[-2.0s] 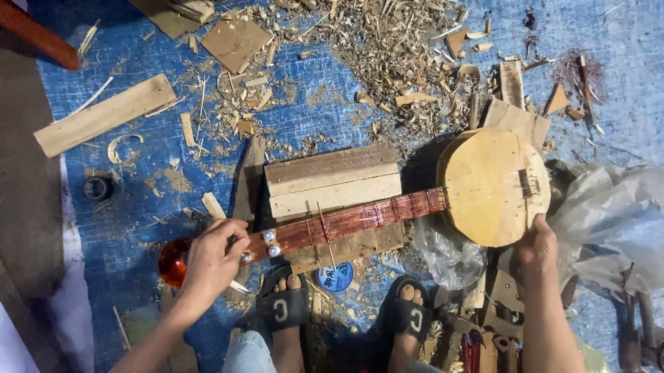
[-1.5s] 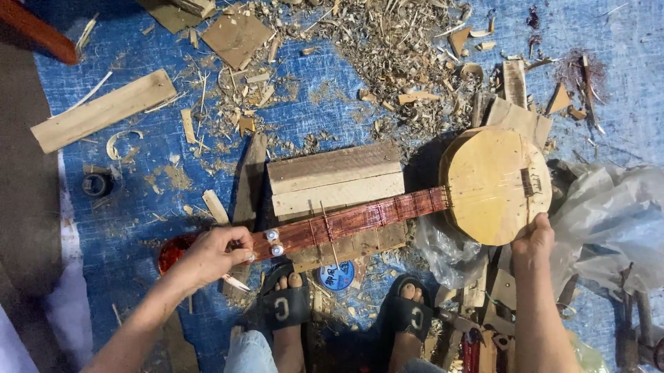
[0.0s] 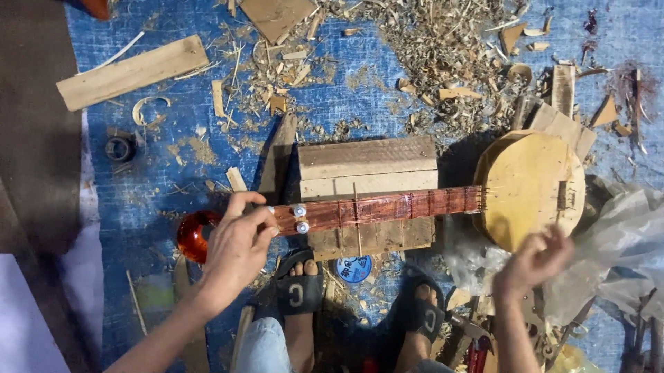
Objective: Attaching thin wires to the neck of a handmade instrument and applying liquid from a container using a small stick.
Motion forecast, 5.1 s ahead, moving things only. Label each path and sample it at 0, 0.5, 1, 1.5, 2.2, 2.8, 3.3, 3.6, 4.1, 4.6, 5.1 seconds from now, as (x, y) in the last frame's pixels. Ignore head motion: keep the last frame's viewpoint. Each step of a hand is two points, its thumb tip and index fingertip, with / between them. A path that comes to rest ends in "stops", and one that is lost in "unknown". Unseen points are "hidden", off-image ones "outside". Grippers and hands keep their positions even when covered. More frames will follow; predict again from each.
thin metal wire: (427, 216) (412, 217) stops
left hand: (269, 231)/(267, 233) (272, 234)/(273, 236) (273, 234)/(273, 236) (271, 234)/(268, 237) (262, 236)/(258, 241) (260, 232)/(256, 237) (259, 236)/(256, 239) (259, 232)/(256, 235) (249, 211)/(247, 214) (240, 212)/(234, 218) (239, 217)/(235, 221)
right hand: (535, 235)/(551, 223) (384, 233)/(372, 226) (376, 231)/(366, 220) stops

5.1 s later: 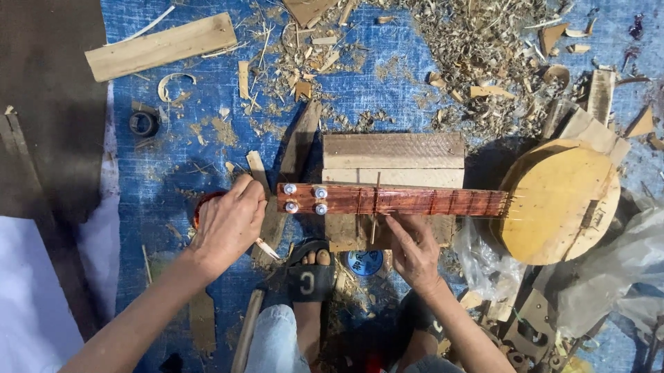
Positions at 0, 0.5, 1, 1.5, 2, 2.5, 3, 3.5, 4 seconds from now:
left hand: (257, 204)/(253, 208) (261, 194)/(256, 197) (274, 193)/(275, 194) (290, 198)/(297, 196) (314, 220)/(319, 219) (304, 228)/(310, 228) (302, 233)/(307, 225) (289, 232)/(301, 221) (289, 233)/(299, 222)
right hand: (398, 233)/(387, 218) (399, 234)/(386, 220) (399, 236)/(384, 223) (395, 237)/(380, 224) (398, 238)/(384, 230) (388, 250)/(386, 250) (383, 249)/(379, 244) stops

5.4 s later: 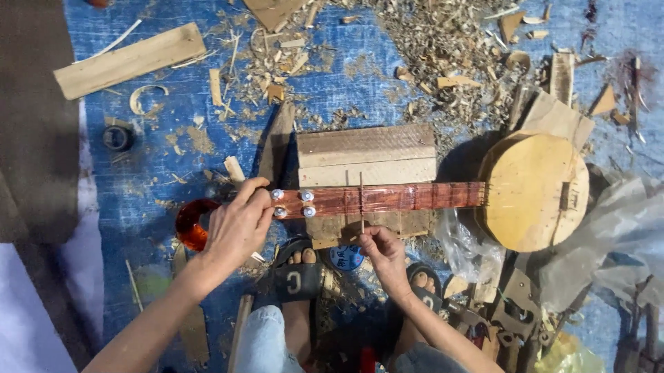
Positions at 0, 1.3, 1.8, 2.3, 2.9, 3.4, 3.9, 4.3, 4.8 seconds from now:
handmade banjo-like instrument with red neck and round yellow body: (433, 196) (437, 192) (441, 197) (443, 182) (441, 178) (442, 184) (435, 198) (431, 186) (432, 184)
red-handled pliers: hidden (480, 340) (480, 340) (480, 340) (480, 340) (478, 325) (477, 310) (354, 252) (283, 271)
thin metal wire: (412, 209) hidden hidden hidden hidden hidden hidden (401, 195) (402, 195)
left hand: (270, 207)/(266, 210) (265, 202)/(264, 205) (275, 198)/(270, 202) (276, 199)/(271, 198) (277, 199)/(273, 200) (278, 194)/(272, 195) (273, 195)/(265, 203) stops
right hand: (360, 235)/(357, 235) (502, 290)/(505, 283) (465, 326)/(480, 313) (495, 327)/(496, 323) (437, 335)/(449, 334) unknown

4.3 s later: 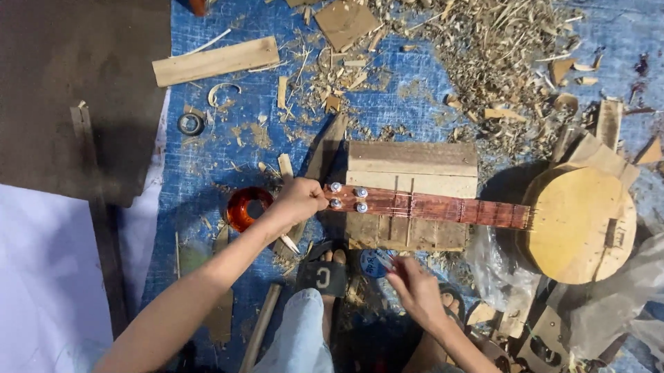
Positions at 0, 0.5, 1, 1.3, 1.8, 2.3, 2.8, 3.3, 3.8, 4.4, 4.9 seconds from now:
red-handled pliers: (392, 266) (324, 273) (386, 290) (390, 299) (377, 269) (361, 256) (387, 311) (397, 309) stops
thin metal wire: (446, 218) (447, 218) (448, 220) (447, 220) (447, 221) (446, 219) (444, 221) (446, 220) (399, 216) (397, 220) (389, 226)
left hand: (323, 203)/(322, 209) (324, 204)/(321, 206) (323, 203)/(321, 205) (323, 203)/(320, 205) (326, 203)/(323, 204) (325, 201)/(321, 202) (324, 205)/(321, 210) (320, 197)/(316, 204) (345, 205)/(343, 197) (341, 217)/(345, 207) (352, 240)/(355, 237)
right hand: (387, 276)/(395, 264) (322, 288)/(318, 275) (384, 303)/(384, 277) (392, 314)/(388, 263) (379, 274)/(384, 257) (358, 263)/(367, 257) (383, 311)/(387, 290) (372, 236)/(367, 229) (391, 218)/(385, 216) (361, 215)/(348, 227) (349, 225)/(346, 230)

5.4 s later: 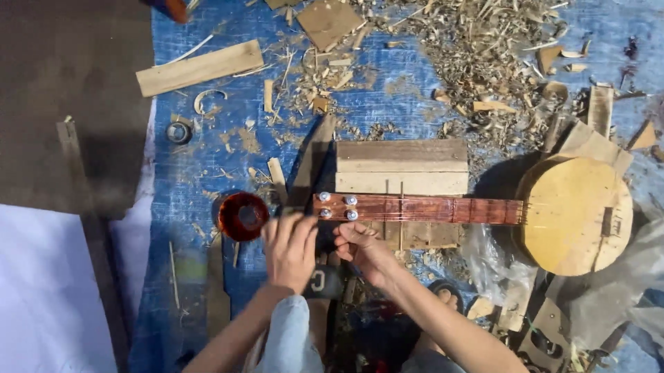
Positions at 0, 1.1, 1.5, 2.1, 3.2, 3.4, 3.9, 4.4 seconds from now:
handmade banjo-like instrument with red neck and round yellow body: (470, 210) (462, 206) (460, 207) (462, 208) (458, 209) (460, 208) (464, 207) (457, 207)
thin metal wire: (371, 223) (369, 218) (368, 220) (371, 220) (357, 230) (358, 229) (356, 221) (363, 221)
left hand: (322, 230)/(320, 221) (341, 204)/(340, 205) (329, 212)/(337, 210) (345, 213)/(342, 216) (335, 204)/(342, 203) (334, 204)/(344, 204) (347, 213)/(346, 211) (348, 215)/(347, 213)
right hand: (340, 226)/(337, 230) (361, 221)/(354, 226) (368, 223)/(362, 228) (375, 241)/(369, 232) (351, 248)/(351, 246) (350, 244)/(351, 238) (341, 226)/(343, 224) (358, 222)/(357, 218)

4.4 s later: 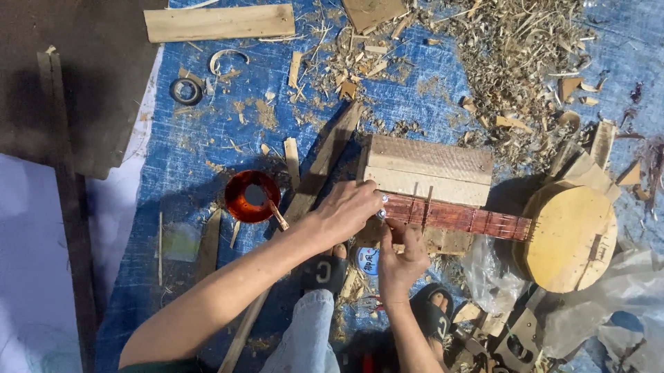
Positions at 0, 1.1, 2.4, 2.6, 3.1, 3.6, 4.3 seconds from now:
thin metal wire: (386, 222) (387, 244) (386, 244) (385, 245) (382, 243) stops
left hand: (365, 211)/(366, 210) (362, 225)/(373, 218) (370, 226)/(373, 230) (368, 227)/(375, 233) (368, 226)/(377, 233) (368, 226)/(377, 236) (369, 224)/(378, 225)
right hand: (386, 224)/(387, 220) (385, 256)/(384, 257) (383, 250)/(388, 253) (382, 246)/(386, 250) (378, 238)/(380, 249) (380, 234)/(381, 249) (380, 248)/(382, 243)

